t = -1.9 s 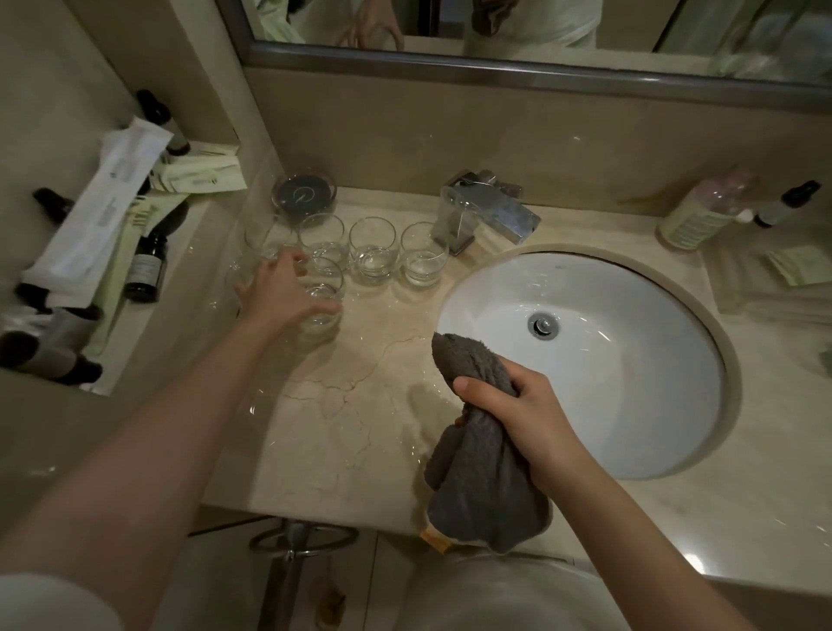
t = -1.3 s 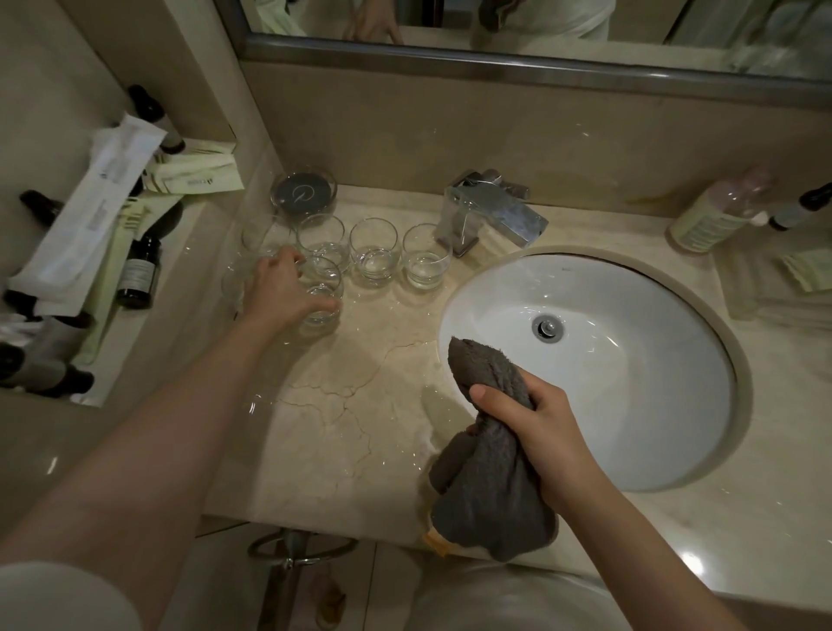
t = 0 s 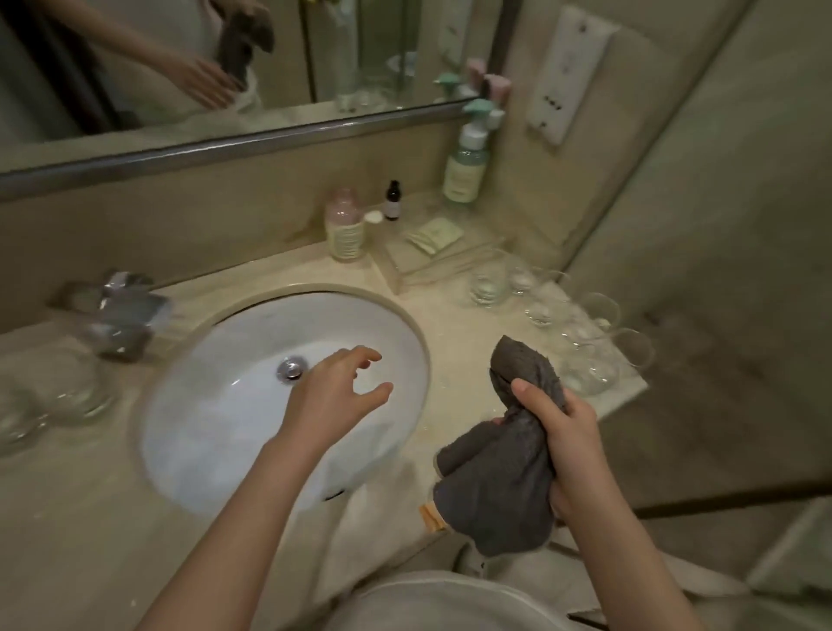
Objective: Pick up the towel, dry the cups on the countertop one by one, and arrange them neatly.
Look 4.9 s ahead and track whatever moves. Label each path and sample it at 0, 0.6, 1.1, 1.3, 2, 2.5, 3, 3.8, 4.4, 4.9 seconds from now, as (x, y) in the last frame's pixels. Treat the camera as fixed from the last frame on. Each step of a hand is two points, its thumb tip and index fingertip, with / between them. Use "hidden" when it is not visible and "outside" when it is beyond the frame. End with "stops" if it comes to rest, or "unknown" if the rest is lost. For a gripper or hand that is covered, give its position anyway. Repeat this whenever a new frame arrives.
dark gray towel: (504, 462) (720, 468) (728, 462) (725, 452) (716, 393) (593, 400) (391, 474) (134, 573) (97, 529) (104, 544)
clear drinking glass: (589, 366) (589, 366) (598, 374) (611, 380) (674, 322) (520, 323) (297, 396) (16, 439) outside outside
left hand: (390, 380)/(381, 356) (592, 381)/(587, 357) (607, 395)/(602, 387) (621, 367)/(609, 372) (737, 306)/(677, 258) (598, 290)/(498, 236) (346, 346)/(258, 301) outside outside outside
right hand: (509, 385)/(507, 387) (736, 401)/(733, 397) (713, 401)/(707, 386) (697, 394)/(698, 359) (758, 317)/(706, 278) (606, 320)/(587, 253) (366, 378)/(359, 290) (46, 427)/(94, 332) (34, 402)/(71, 327) (57, 399)/(79, 360)

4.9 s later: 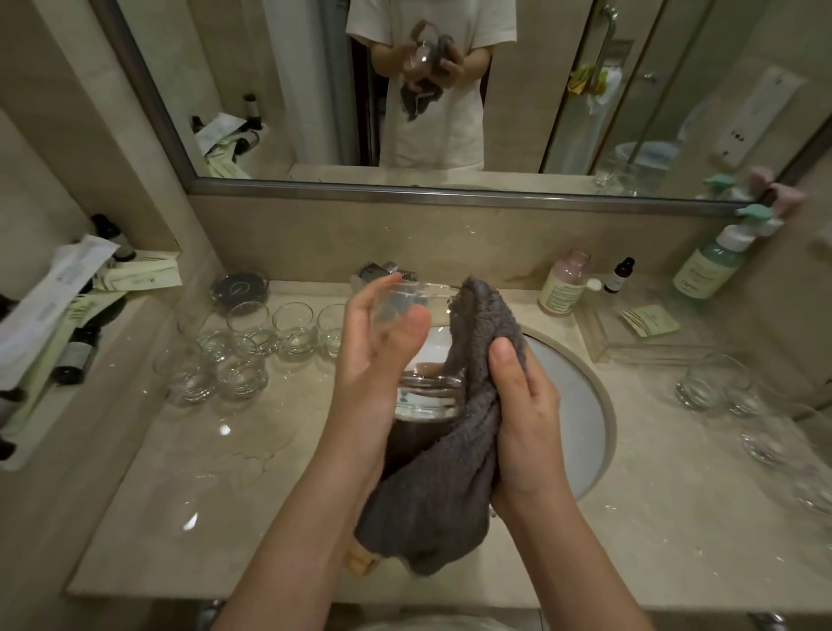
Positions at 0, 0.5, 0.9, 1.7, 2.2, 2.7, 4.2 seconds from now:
dark gray towel: (451, 445) (460, 446) (461, 441) (477, 456) (546, 482) (527, 513) (573, 496)
clear drinking glass: (424, 351) (438, 356) (431, 351) (446, 370) (432, 396) (449, 431) (487, 422)
left hand: (443, 314)/(408, 270) (459, 330)/(430, 267) (470, 340)/(420, 273) (491, 404)/(435, 316) (427, 435)/(445, 346) (431, 467)/(467, 382) (494, 429)/(524, 367)
right hand: (481, 340)/(461, 320) (501, 342)/(468, 328) (500, 355)/(486, 306) (504, 350)/(499, 330) (513, 375)/(475, 371) (451, 484)/(479, 479) (530, 477)/(531, 468)

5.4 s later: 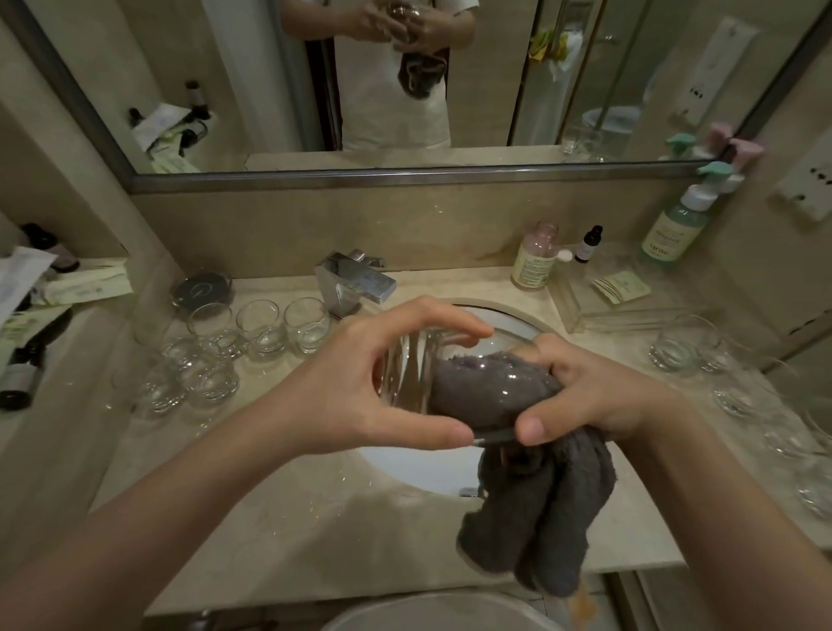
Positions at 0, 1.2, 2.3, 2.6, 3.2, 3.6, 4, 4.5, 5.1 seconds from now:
dark gray towel: (536, 468) (520, 471) (438, 456) (409, 467) (391, 490) (390, 493) (390, 490) (394, 488) (489, 489)
clear drinking glass: (452, 386) (452, 411) (308, 380) (278, 365) (263, 368) (261, 364) (259, 363) (255, 364) (262, 367)
left hand: (473, 444)/(501, 333) (448, 488)/(459, 360) (308, 378)/(306, 353) (305, 383)/(271, 326) (284, 386)/(247, 337) (280, 382)/(246, 338) (280, 378)/(243, 336) (279, 383)/(240, 336) (385, 367)/(373, 342)
right hand: (504, 428)/(491, 424) (469, 445)/(493, 440) (411, 389)/(414, 396) (376, 400)/(385, 411) (359, 424)/(375, 437) (362, 428)/(376, 441) (364, 424)/(371, 437) (370, 423)/(375, 433) (480, 411)/(477, 423)

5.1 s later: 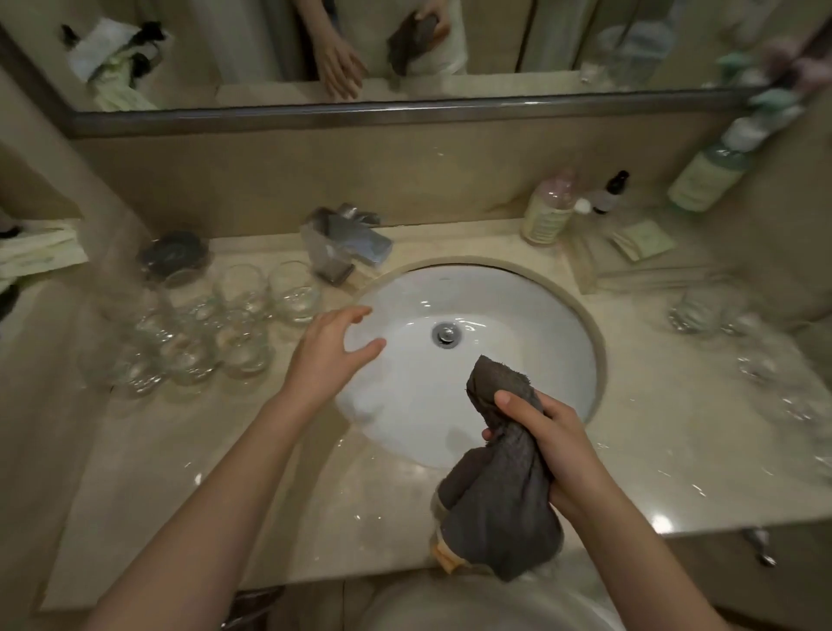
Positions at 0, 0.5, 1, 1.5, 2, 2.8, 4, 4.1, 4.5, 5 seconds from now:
dark gray towel: (502, 481) (817, 543) outside outside outside outside (798, 511) (727, 500) (607, 462) (558, 448)
clear drinking glass: (764, 359) (764, 359) (764, 359) (752, 353) outside outside (662, 356) (637, 351) (530, 339) (492, 339)
left hand: (383, 342)/(368, 312) (667, 373)/(658, 340) (794, 393)/(791, 354) (781, 364)/(774, 361) outside outside outside/(717, 292) (821, 379)/(693, 287) (666, 381)/(540, 242) (571, 362)/(481, 237)
right hand: (491, 398)/(486, 406) outside/(814, 462) outside outside outside outside outside/(796, 324) outside/(752, 319) (702, 364)/(617, 294) (631, 356)/(569, 288)

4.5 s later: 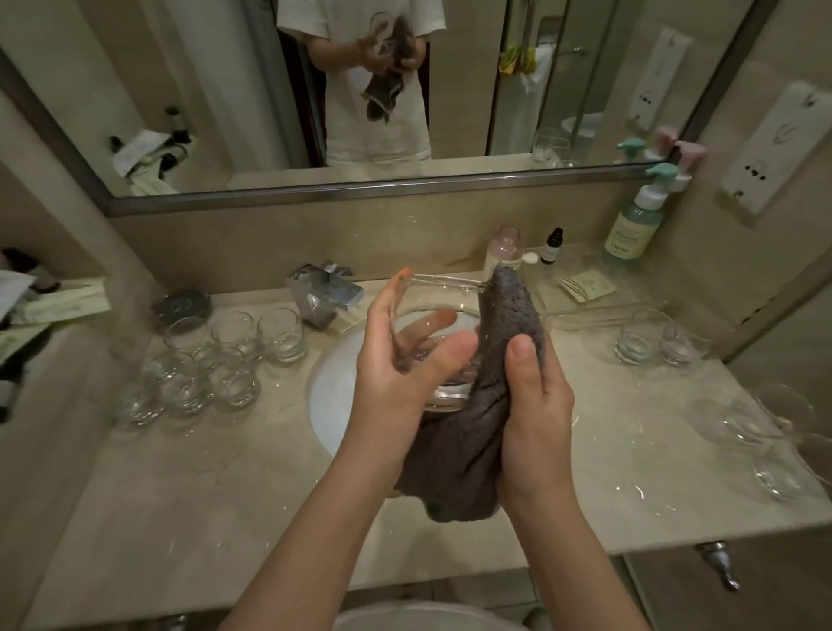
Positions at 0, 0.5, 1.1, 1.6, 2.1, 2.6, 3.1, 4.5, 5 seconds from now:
dark gray towel: (473, 416) (442, 410) (410, 418) (446, 432) (455, 477) (467, 512) (476, 498) (466, 469) (484, 464)
clear drinking glass: (438, 342) (400, 341) (381, 344) (365, 360) (382, 397) (391, 434) (391, 422) (398, 406) (405, 388)
left hand: (482, 342)/(423, 266) (416, 328)/(370, 259) (430, 373)/(362, 266) (364, 415)/(369, 319) (363, 418)/(411, 353) (380, 450)/(430, 377) (375, 428)/(429, 378) (404, 400)/(438, 361) (384, 409)/(415, 345)
right hand: (505, 330)/(487, 302) (469, 331)/(455, 300) (416, 350)/(436, 308) (422, 363)/(403, 334) (375, 462)/(361, 420) (396, 481)/(396, 480) (409, 488)/(390, 448) (421, 455)/(409, 440) (438, 438)/(415, 409)

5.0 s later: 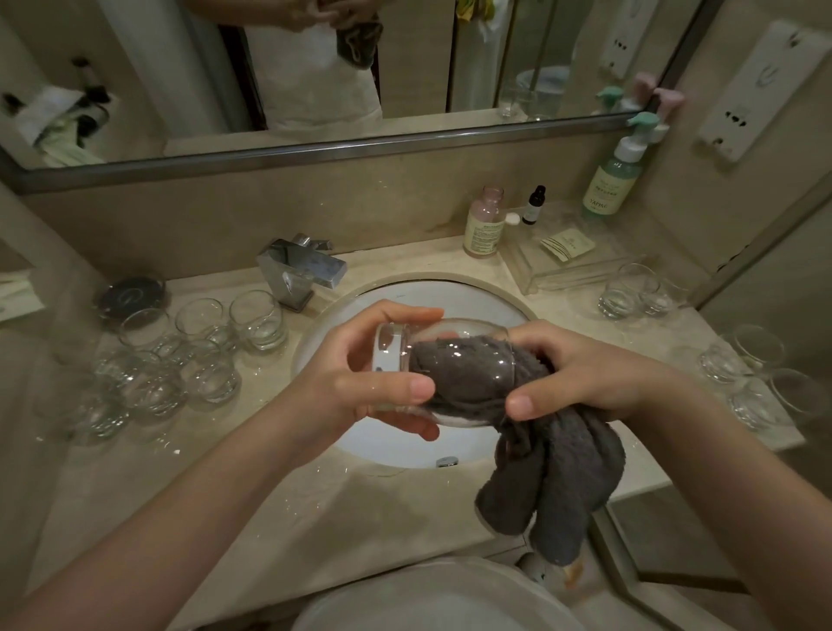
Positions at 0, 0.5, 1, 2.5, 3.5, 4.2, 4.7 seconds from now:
dark gray towel: (546, 445) (536, 456) (558, 480) (590, 460) (614, 466) (426, 443) (387, 492)
clear drinking glass: (445, 371) (442, 376) (466, 395) (484, 377) (491, 421) (297, 344) (252, 352)
left hand: (428, 397)/(448, 322) (431, 390)/(451, 329) (460, 412)/(474, 334) (490, 391)/(511, 336) (540, 414)/(524, 407) (326, 336)/(305, 305) (276, 364)/(245, 321)
right hand: (500, 424)/(451, 391) (479, 402)/(423, 388) (499, 444)/(483, 443) (526, 455)/(529, 428) (536, 461)/(536, 447) (395, 384)/(394, 383) (346, 438)/(345, 432)

